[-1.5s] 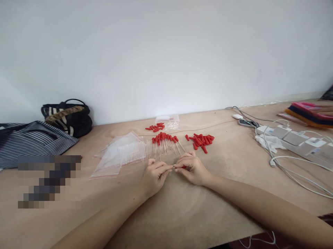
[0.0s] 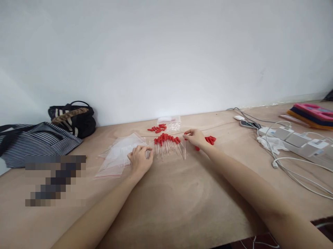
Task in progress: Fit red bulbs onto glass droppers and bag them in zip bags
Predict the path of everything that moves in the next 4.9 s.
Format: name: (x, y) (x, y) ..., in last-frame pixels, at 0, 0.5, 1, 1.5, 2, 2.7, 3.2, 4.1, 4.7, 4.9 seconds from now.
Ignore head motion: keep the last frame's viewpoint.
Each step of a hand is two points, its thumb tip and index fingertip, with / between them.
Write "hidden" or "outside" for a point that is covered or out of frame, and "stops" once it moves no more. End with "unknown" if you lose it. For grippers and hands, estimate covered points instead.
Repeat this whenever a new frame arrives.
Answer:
red rubber bulb: (185, 138) (178, 139) stops
glass dropper tube: hidden hidden hidden (169, 163) (172, 166) (175, 168) stops
red rubber bulb: hidden hidden hidden (187, 136) (187, 168) (184, 166) (184, 169) (184, 168) stops
left hand: (152, 151)/(152, 151) (153, 144)/(151, 146) (152, 142)/(150, 144) (164, 162)/(166, 166) (168, 168)/(171, 169) (170, 168)/(173, 170) stops
right hand: (184, 136)/(184, 135) (177, 138)/(180, 137) (188, 136)/(191, 137) (187, 138)/(188, 139) (185, 169)/(185, 169) (180, 168)/(179, 168) (179, 173)/(179, 172) (179, 172)/(179, 171) stops

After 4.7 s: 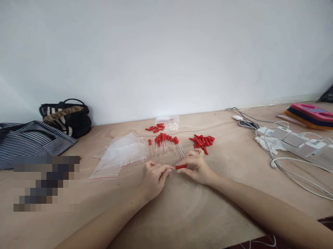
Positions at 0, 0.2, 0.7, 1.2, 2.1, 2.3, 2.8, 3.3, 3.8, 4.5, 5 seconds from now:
red rubber bulb: (181, 167) (181, 167) (180, 168) (181, 166) (172, 137) hidden hidden hidden hidden hidden hidden
glass dropper tube: hidden hidden hidden hidden hidden hidden hidden (163, 157) (169, 167) (172, 170) (173, 170)
red rubber bulb: hidden hidden hidden hidden hidden hidden (200, 145) (192, 148) (181, 165) (181, 169) (182, 169)
left hand: (169, 169)/(174, 171) (169, 170)/(173, 172) (170, 171)/(173, 173) (169, 169)/(173, 172) (148, 147)/(145, 149) (148, 147)/(146, 147) (148, 143)/(145, 147) (159, 160)/(160, 164) (163, 168)/(167, 170) (168, 172)/(171, 173) (168, 173)/(173, 173)
right hand: (176, 172)/(175, 168) (178, 171)/(177, 170) (178, 172)/(181, 174) (178, 172)/(178, 168) (169, 136)/(173, 137) (175, 134)/(177, 136) (195, 148)/(198, 149) (194, 150)/(195, 151) (180, 168)/(177, 167) (177, 172)/(176, 172) (176, 174)/(174, 173)

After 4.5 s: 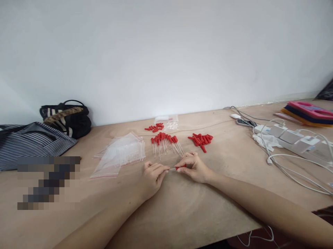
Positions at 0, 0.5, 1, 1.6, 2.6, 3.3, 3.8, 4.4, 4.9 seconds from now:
glass dropper tube: (172, 169) (172, 169) (172, 168) (170, 166) (182, 148) stops
red rubber bulb: (180, 167) (181, 167) (180, 166) (178, 163) (178, 139) stops
glass dropper tube: hidden hidden hidden hidden hidden hidden (150, 138) (169, 167) (170, 167)
red rubber bulb: hidden hidden hidden hidden hidden (185, 137) (187, 136) (186, 165) (180, 164)
left hand: (167, 170)/(171, 171) (168, 171)/(172, 171) (167, 170)/(172, 171) (167, 168)/(171, 168) (144, 148)/(143, 150) (151, 144)/(147, 147) (150, 140)/(148, 145) (163, 167)/(166, 169) (165, 167)/(167, 170)
right hand: (176, 170)/(175, 170) (175, 172)/(173, 171) (176, 171)/(177, 169) (175, 171)/(175, 163) (181, 134)/(183, 136) (184, 138)/(183, 137) (185, 139)/(182, 134) (184, 167)/(182, 168) (179, 166)/(177, 167)

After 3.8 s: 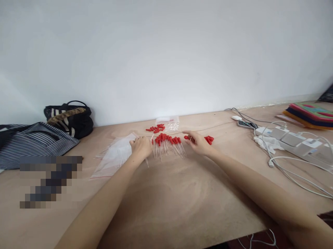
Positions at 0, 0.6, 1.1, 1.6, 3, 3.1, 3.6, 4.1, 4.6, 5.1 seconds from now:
glass dropper tube: (151, 139) (170, 168) (171, 168) (173, 169) (173, 169) (172, 169) (181, 150) (187, 149) stops
red rubber bulb: (188, 138) (187, 167) (181, 165) (183, 168) (182, 167) (181, 167) (194, 141) (183, 140) stops
left hand: (151, 141)/(150, 146) (165, 168)/(168, 170) (166, 168)/(168, 170) (168, 169)/(169, 172) (169, 170)/(171, 173) (169, 170)/(171, 173) (154, 156)/(153, 154) (149, 146)/(145, 151) (145, 152)/(144, 154) (155, 144)/(153, 151)
right hand: (186, 141)/(183, 135) (185, 169)/(183, 169) (180, 167)/(178, 168) (178, 171)/(179, 171) (176, 172)/(176, 169) (175, 172)/(176, 170) (190, 145)/(190, 144) unknown

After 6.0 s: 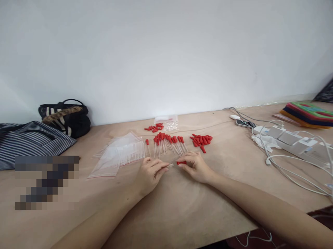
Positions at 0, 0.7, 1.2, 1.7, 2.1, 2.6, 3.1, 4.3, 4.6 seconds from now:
red rubber bulb: (181, 163) (179, 168) (178, 171) (179, 169) (179, 169) (179, 167) (180, 161) (148, 141) (148, 141)
left hand: (167, 168)/(169, 166) (168, 170)/(171, 171) (169, 172)/(171, 174) (169, 171)/(172, 170) (170, 172)/(173, 174) (171, 169)/(174, 170) (166, 167)/(167, 170) (146, 145)/(143, 147) (146, 143)/(144, 146)
right hand: (179, 165)/(175, 165) (175, 171)/(174, 172) (174, 173)/(173, 173) (176, 174)/(175, 171) (174, 175)/(174, 174) (172, 172)/(174, 170) (176, 169)/(178, 160) (201, 148)/(203, 147) (199, 146)/(198, 146)

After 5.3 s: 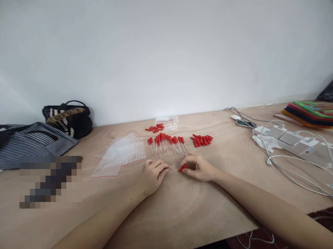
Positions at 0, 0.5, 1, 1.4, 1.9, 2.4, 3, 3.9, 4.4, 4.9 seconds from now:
red rubber bulb: (183, 168) (181, 166) (180, 169) (179, 168) (180, 166) (179, 165) (151, 140) stops
glass dropper tube: hidden hidden hidden hidden hidden hidden hidden hidden (150, 144) (165, 165)
red rubber bulb: hidden hidden hidden hidden hidden hidden hidden (204, 141) (200, 142) (195, 144)
left hand: (167, 168)/(169, 170) (168, 170)/(170, 171) (169, 171)/(172, 173) (170, 170)/(173, 172) (167, 169)/(169, 172) (167, 169)/(169, 170) (150, 144)/(151, 144) (145, 145)/(143, 145) (150, 145)/(150, 147) (160, 164)/(165, 164)
right hand: (185, 169)/(182, 168) (179, 169)/(179, 169) (177, 172)/(177, 173) (174, 172)/(175, 172) (176, 170)/(177, 169) (176, 169)/(176, 169) (191, 149)/(191, 148) (201, 141)/(201, 141) (197, 141)/(198, 143) (196, 142)/(196, 146)

